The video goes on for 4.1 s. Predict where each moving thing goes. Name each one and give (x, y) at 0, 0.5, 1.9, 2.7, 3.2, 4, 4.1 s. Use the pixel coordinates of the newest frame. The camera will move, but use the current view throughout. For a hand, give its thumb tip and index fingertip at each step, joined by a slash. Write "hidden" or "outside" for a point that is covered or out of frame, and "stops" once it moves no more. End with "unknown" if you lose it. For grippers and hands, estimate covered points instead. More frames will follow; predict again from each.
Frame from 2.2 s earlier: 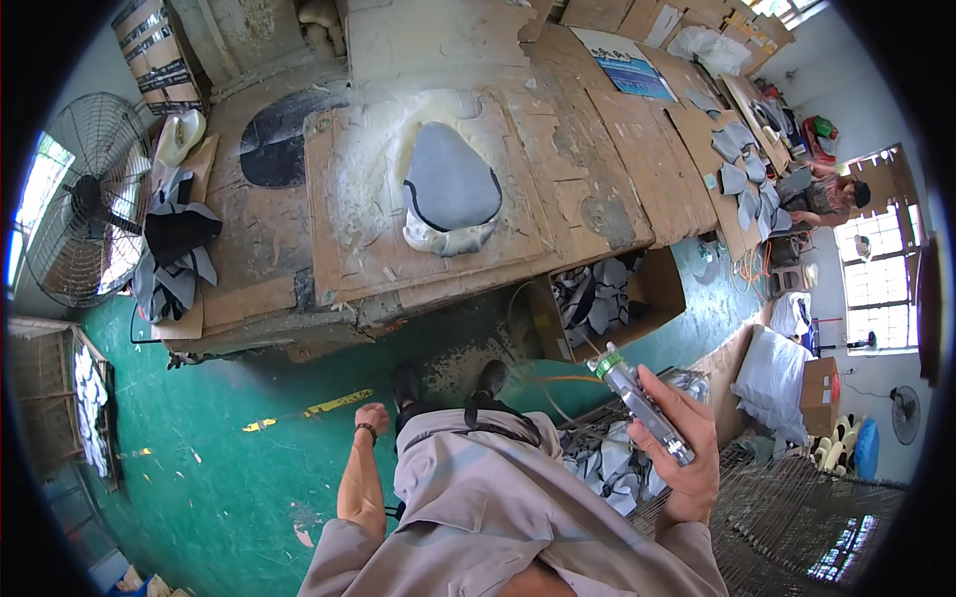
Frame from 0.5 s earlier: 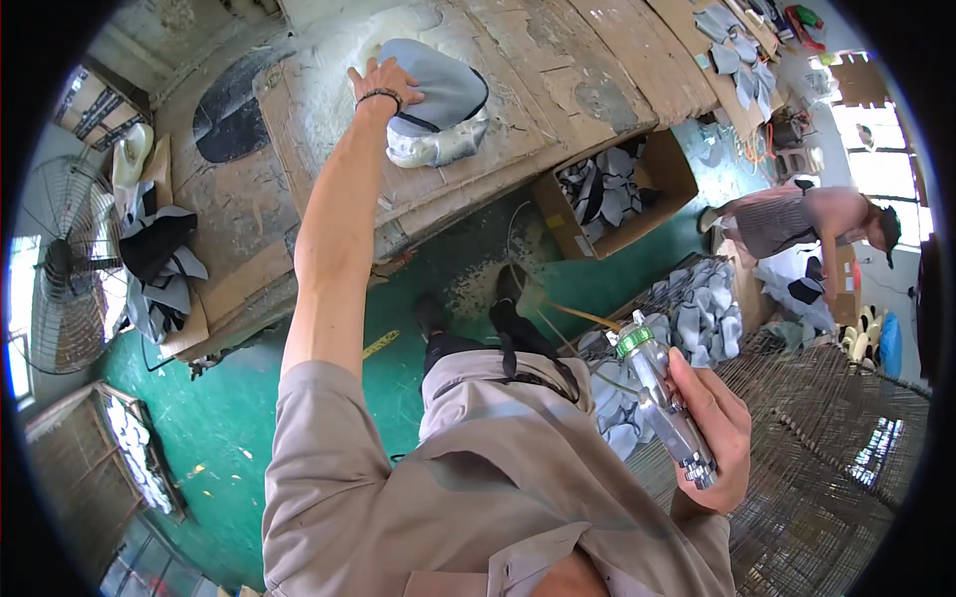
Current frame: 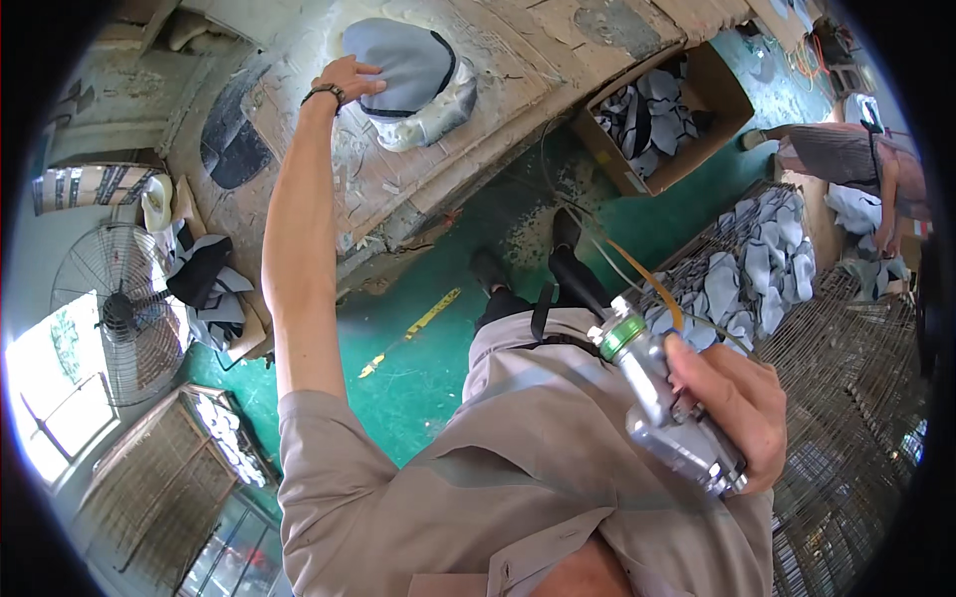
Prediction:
metal spray gun with green collar: (662, 400) (773, 282) (769, 205) (809, 205) (817, 208) (762, 116) (766, 118)
grey fabric piece with black trim: (400, 66) (400, 66) (400, 66) (400, 66) (398, 65) outside outside
left hand: (380, 87)/(375, 71) (357, 87)/(358, 65) (460, 319)/(454, 310) (381, 117)/(366, 103) (374, 97)/(365, 92) outside outside
right hand: (664, 420)/(676, 335) (768, 297)/(771, 222) (771, 247)/(754, 137) (808, 259)/(792, 168) (817, 229)/(807, 149) (769, 157)/(757, 76) (771, 158)/(758, 77)

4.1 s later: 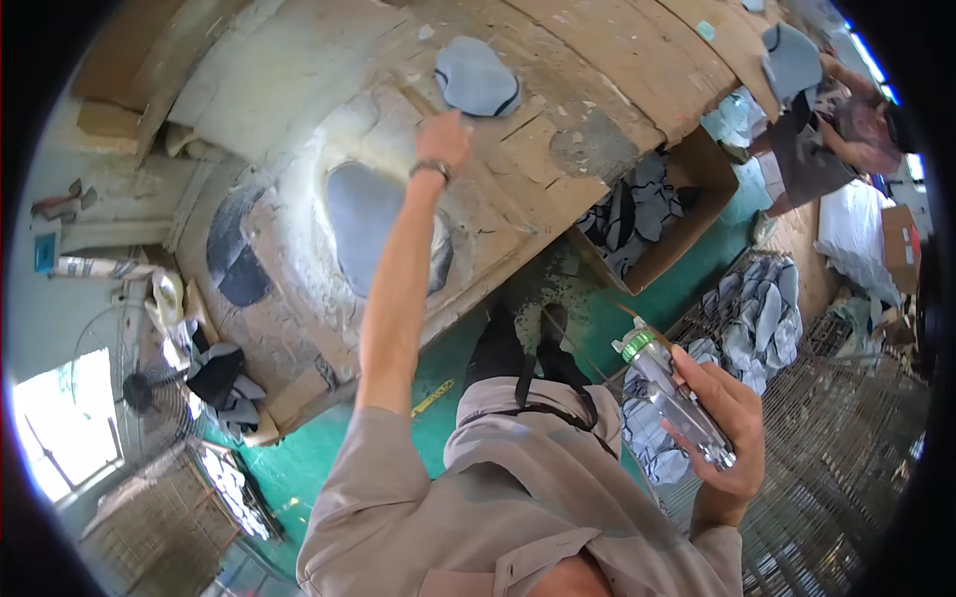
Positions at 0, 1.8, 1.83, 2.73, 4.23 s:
metal spray gun with green collar: (672, 394) outside outside outside (688, 406)
left hand: (469, 129)/(456, 113) (435, 432)/(438, 428) (436, 433)/(439, 429) (427, 414)/(429, 409) (362, 296)/(333, 279)
right hand: (665, 427)/(681, 349) outside/(354, 585) outside/(353, 587) outside/(482, 589) (690, 430)/(686, 361)

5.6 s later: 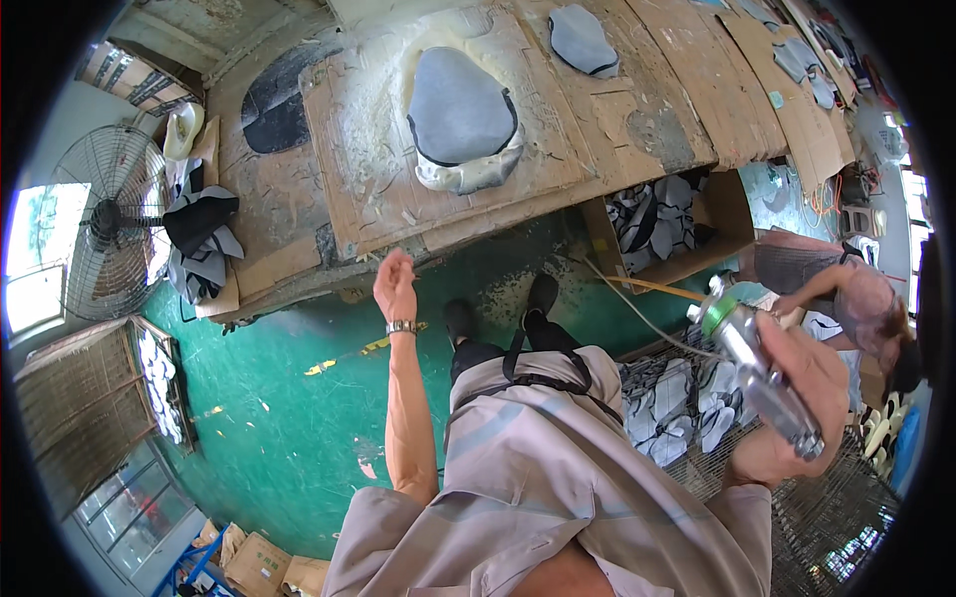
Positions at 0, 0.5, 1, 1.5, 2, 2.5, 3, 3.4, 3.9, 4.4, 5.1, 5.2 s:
metal spray gun with green collar: (759, 370) (754, 351) (788, 353) (798, 295) (768, 285) (781, 312) (786, 338) (738, 364) (629, 426) (442, 459) (351, 513) (370, 520)
grey fabric piece with black trim: (459, 106) (459, 106) (460, 105) (486, 53) (622, 17) (631, 48) stops
left hand: (407, 263)/(401, 251) (425, 152)/(414, 130) (427, 126)/(421, 118) (467, 29)/(463, 20) (614, 21)/(603, 5) (433, 211)/(427, 201) (438, 378)/(436, 375) (416, 362)/(416, 359) (405, 369)/(406, 366) (390, 360)/(392, 357) (389, 348)/(392, 344) (384, 334)/(387, 328)
right hand: (753, 389)/(770, 314) (757, 372)/(757, 313) (788, 361)/(800, 302) (796, 318)/(801, 254) (763, 313)/(779, 257) (778, 341)/(785, 269) (786, 354)/(788, 301) (723, 388)/(750, 312) (606, 450)/(660, 364) (450, 487)/(437, 410) (376, 529)/(322, 474) (398, 538)/(343, 484)

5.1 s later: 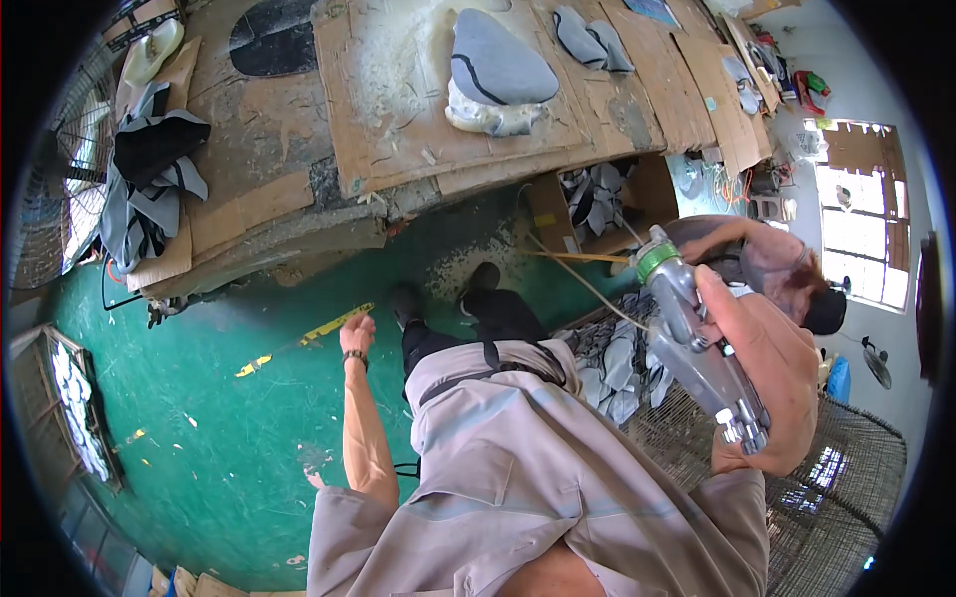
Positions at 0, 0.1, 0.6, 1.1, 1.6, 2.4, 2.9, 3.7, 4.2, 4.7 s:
metal spray gun with green collar: (699, 340) (703, 349) (754, 303) (753, 271) (770, 235) (773, 223) (782, 203) (779, 219) (779, 233) (780, 196)
grey fabric piece with black trim: (499, 60) (499, 60) (499, 60) (499, 60) (499, 60) (499, 60) (499, 60) (499, 60) (500, 60) (549, 41)
left hand: (368, 314)/(368, 310) (369, 295)/(368, 290) (466, 94)/(460, 76) (470, 75)/(464, 60) (516, 97)/(517, 74) (421, 346)/(416, 345) (428, 284)/(419, 277) (476, 97)/(474, 77) (480, 76)/(475, 69) (556, 15)/(552, 8)
right hand: (711, 355)/(720, 264) (712, 366)/(723, 278) (761, 309)/(761, 261) (745, 282)/(753, 233) (781, 252)/(762, 220) (777, 230)/(767, 199) (783, 219)/(779, 182) (787, 224)/(774, 195) (784, 238)/(775, 212) (790, 204)/(772, 186)

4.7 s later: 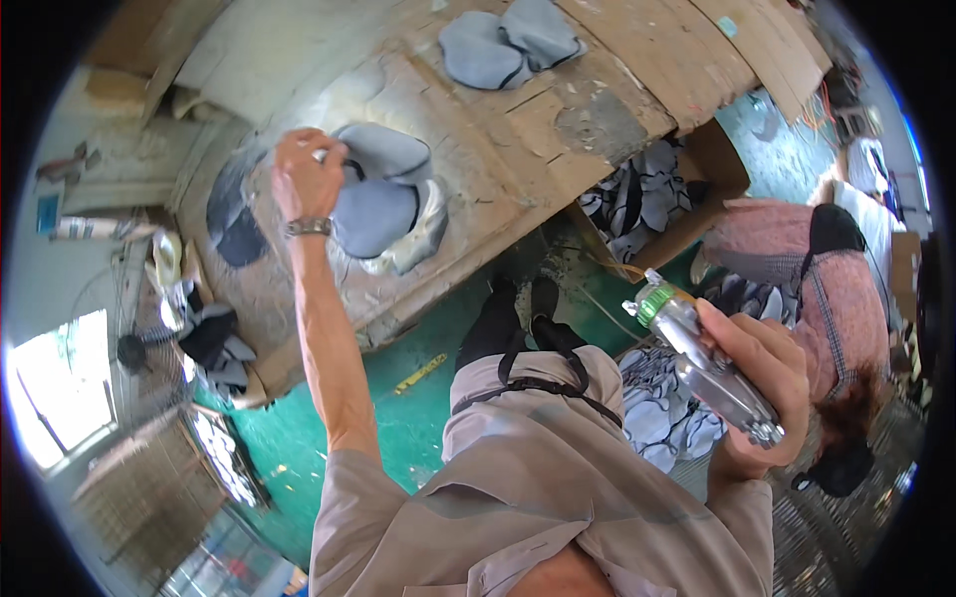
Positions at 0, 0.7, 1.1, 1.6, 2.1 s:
metal spray gun with green collar: (704, 358) (687, 326) (682, 331) (601, 450) (445, 523)
grey fabric piece with black trim: (382, 151) (586, 4) (594, 30) stops
left hand: (341, 149)/(334, 142) (578, 16)/(553, 0) (525, 274)/(526, 269) (452, 418)/(454, 416) (415, 392)/(417, 388)
right hand: (707, 395)/(712, 310) (681, 362)/(698, 283) (680, 369)/(685, 281) (609, 463)/(599, 397) (455, 538)/(430, 496)

